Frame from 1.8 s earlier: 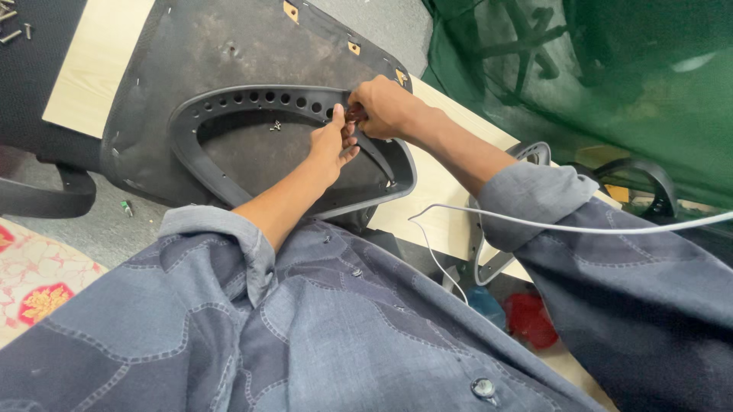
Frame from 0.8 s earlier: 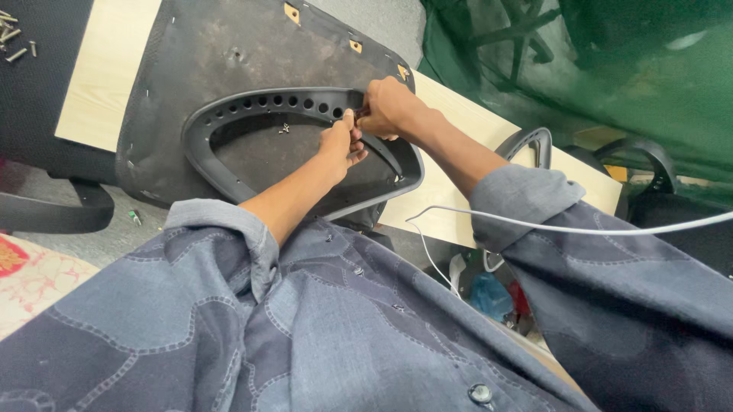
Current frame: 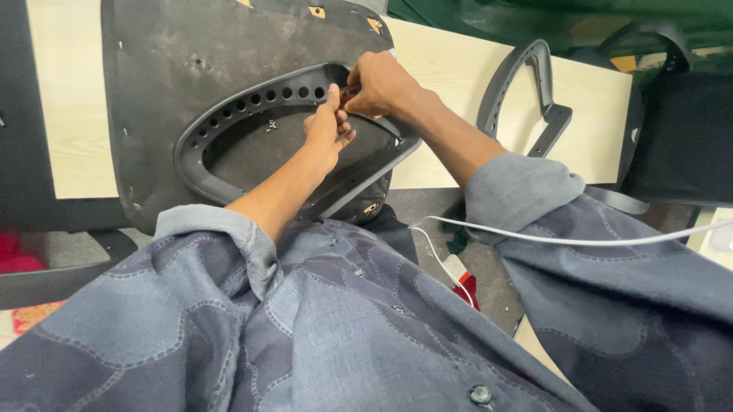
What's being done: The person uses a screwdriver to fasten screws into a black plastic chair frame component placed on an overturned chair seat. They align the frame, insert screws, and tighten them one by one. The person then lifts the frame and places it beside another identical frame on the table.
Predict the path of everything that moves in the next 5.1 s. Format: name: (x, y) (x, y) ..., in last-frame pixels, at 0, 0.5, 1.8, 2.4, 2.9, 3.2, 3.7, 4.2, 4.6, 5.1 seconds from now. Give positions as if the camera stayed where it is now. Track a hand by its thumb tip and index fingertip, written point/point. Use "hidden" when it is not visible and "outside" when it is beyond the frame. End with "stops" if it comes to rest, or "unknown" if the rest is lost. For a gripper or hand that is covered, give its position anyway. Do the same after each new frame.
black plastic armrest frame: (291, 94) (292, 92) (282, 97) (254, 101) (259, 99) (260, 102) (256, 105) (262, 97) stops
red and black screwdriver: (347, 95) (344, 101) (333, 101) (311, 111) (310, 107) (317, 112) (312, 103) (308, 100) (300, 100) (296, 95)
left hand: (336, 89)/(343, 108) (327, 97)/(344, 114) (325, 88)/(331, 106) (306, 98)/(312, 112) (305, 93)/(314, 114) (303, 101)/(316, 112) (299, 95)/(310, 118) (267, 105)/(278, 112) (267, 104)/(288, 112) (262, 105)/(287, 108)
right hand: (348, 105)/(355, 84) (346, 95)/(361, 113) (337, 112)/(334, 98) (306, 97)/(324, 111) (312, 109)/(325, 102) (314, 104)/(329, 115) (319, 109)/(317, 100) (307, 87)/(321, 101) (314, 105)/(303, 86) (300, 86)/(316, 101)

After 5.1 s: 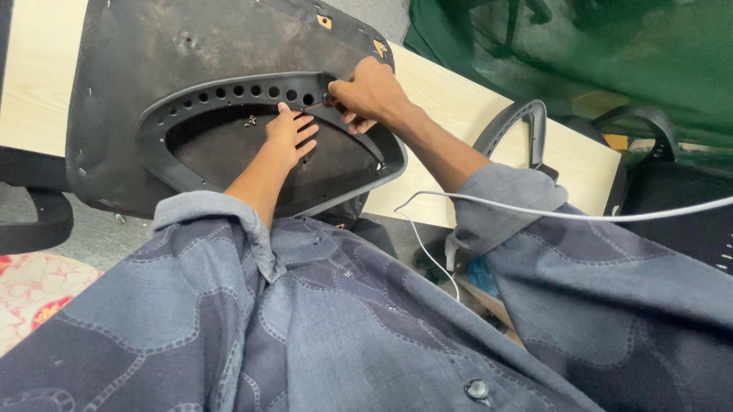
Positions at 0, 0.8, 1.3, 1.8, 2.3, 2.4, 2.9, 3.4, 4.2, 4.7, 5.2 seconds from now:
right hand: (335, 91)/(345, 109) (332, 93)/(348, 104) (344, 108)/(335, 92) (334, 102)/(354, 122) (336, 109)/(342, 105) (332, 104)/(350, 114) (350, 120)/(334, 100) (335, 110)/(352, 125) (336, 96)/(349, 110) (342, 112)/(338, 97) (333, 109)/(339, 84)

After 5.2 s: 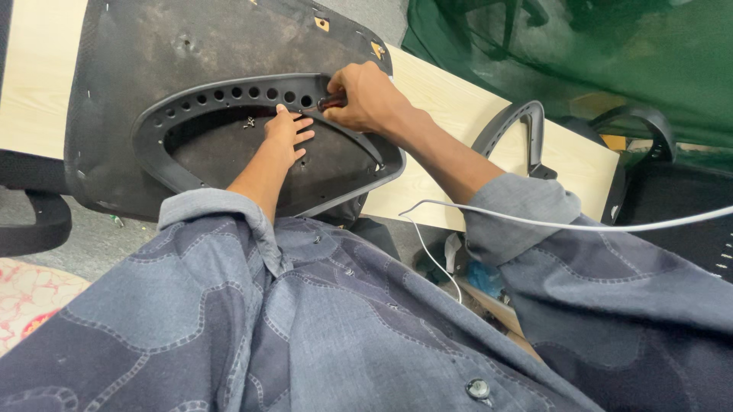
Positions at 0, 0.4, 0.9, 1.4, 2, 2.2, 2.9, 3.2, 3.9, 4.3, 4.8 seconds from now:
red and black screwdriver: (326, 103) (322, 104) (324, 104) (320, 107) (319, 104) (323, 106) (321, 107) (325, 105) (331, 104) (329, 105) (334, 125)
left hand: (280, 106)/(301, 114) (280, 106)/(301, 114) (279, 106)/(301, 115) (279, 107)/(301, 115) (279, 107)/(301, 116) (279, 107)/(300, 116) (279, 108)/(301, 116) (279, 108)/(300, 117) (281, 137)/(287, 139) (247, 152)/(254, 153) (212, 175)/(215, 190)
right hand: (326, 109)/(331, 84) (325, 100)/(338, 105) (337, 110)/(328, 92) (321, 106)/(341, 95) (319, 98)/(334, 96) (328, 90)/(336, 98) (322, 103)/(349, 112) (345, 115)/(333, 100) (332, 109)/(334, 74) (335, 101)/(350, 112) (347, 118)/(347, 143)

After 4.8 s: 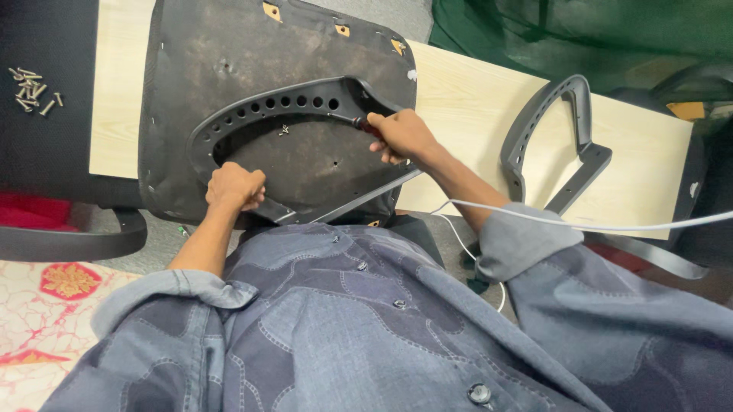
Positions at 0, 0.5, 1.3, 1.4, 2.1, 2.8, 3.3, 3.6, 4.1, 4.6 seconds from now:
black plastic armrest frame: (307, 101) (314, 107) (316, 106) (321, 106) (319, 101) (318, 102) (315, 103) (314, 103) (311, 104) (308, 104)
red and black screwdriver: (360, 124) (371, 169) (383, 192) (398, 190) (398, 188) (397, 187) (392, 184) (391, 184) (387, 169) (415, 161)
left hand: (255, 180)/(259, 193) (256, 189)/(234, 212) (283, 159)/(273, 153) (292, 155)/(282, 147) (295, 136)/(291, 133) (293, 151)/(292, 130) (287, 156)/(287, 131) (286, 157)/(283, 133) (222, 156)/(216, 161) (282, 203)/(244, 215)
right hand: (371, 116)/(374, 140) (383, 178)/(382, 178) (398, 209)/(402, 204) (403, 211)/(407, 210) (403, 208)/(407, 210) (403, 207)/(406, 209) (399, 202)/(403, 205) (399, 202)/(403, 202) (396, 193)/(406, 189) (420, 182)/(430, 178)

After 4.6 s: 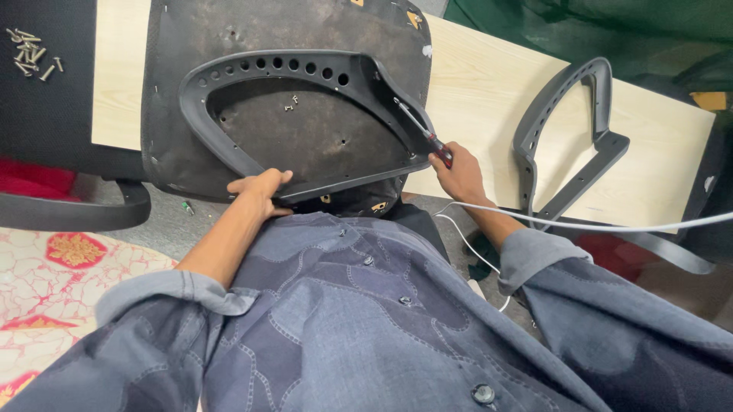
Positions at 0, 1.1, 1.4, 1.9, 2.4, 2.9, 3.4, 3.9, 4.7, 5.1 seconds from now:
black plastic armrest frame: (316, 69) (395, 62) (493, 76) (551, 106) (529, 113) (510, 119) (521, 121) (532, 110) (537, 90) (537, 90)
black plastic armrest frame: (534, 114) (534, 114) (534, 114) (534, 114) (534, 114) (534, 114) (534, 114) (544, 116) (518, 102) (518, 102)
red and black screwdriver: (428, 135) (487, 99) (528, 129) (552, 162) (519, 157) (496, 160) (539, 182) (568, 214) (643, 170) (619, 154)
left hand: (288, 174)/(249, 185) (302, 172)/(293, 154) (372, 133)/(347, 96) (443, 95)/(433, 89) (433, 165)/(416, 151) (430, 178)/(416, 163) (450, 172)/(445, 166) (466, 179)/(463, 177) (528, 158)/(496, 161) (528, 148)/(491, 152)
right hand: (432, 158)/(443, 155) (453, 137)/(466, 119) (489, 166)/(504, 167) (509, 178)/(529, 185) (481, 177)/(494, 179) (473, 185)/(477, 185) (508, 198)/(510, 202) (537, 218)/(542, 220) (597, 170)/(612, 185) (583, 167)/(596, 170)

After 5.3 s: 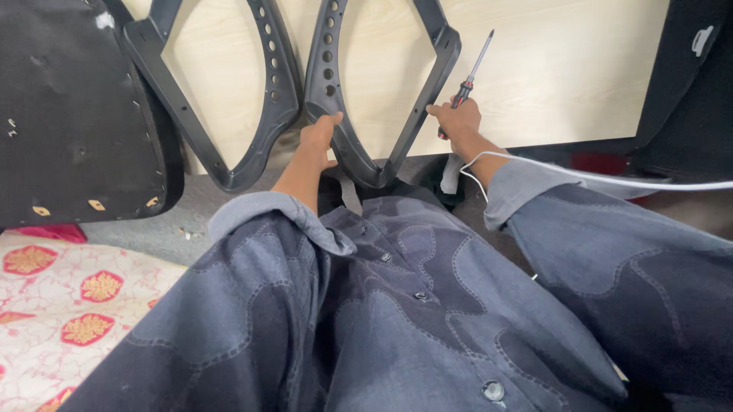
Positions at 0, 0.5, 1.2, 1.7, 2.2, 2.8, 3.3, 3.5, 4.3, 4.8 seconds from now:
black plastic armrest frame: (326, 44) (325, 55) (326, 57) (312, 24) (190, 40) (31, 171) outside outside outside outside
red and black screwdriver: (470, 80) (460, 81) (461, 83) (459, 86) (373, 87) (210, 128) (129, 129) (79, 134) (89, 162) (130, 125)
left hand: (340, 115)/(324, 128) (332, 127)/(323, 137) (337, 140)/(326, 140) (311, 119)/(309, 117) (217, 158)/(217, 159) (101, 259)/(109, 261) (63, 274)/(75, 268) (23, 279)/(37, 273) (16, 231)/(30, 221) (61, 234)/(79, 225)
right hand: (431, 108)/(450, 107) (421, 109)/(438, 102) (426, 107)/(433, 106) (421, 104)/(424, 90) (336, 119)/(338, 101) (194, 171)/(194, 157) (127, 178)/(125, 161) (68, 181)/(89, 160) (99, 214)/(108, 198) (129, 168)/(138, 150)

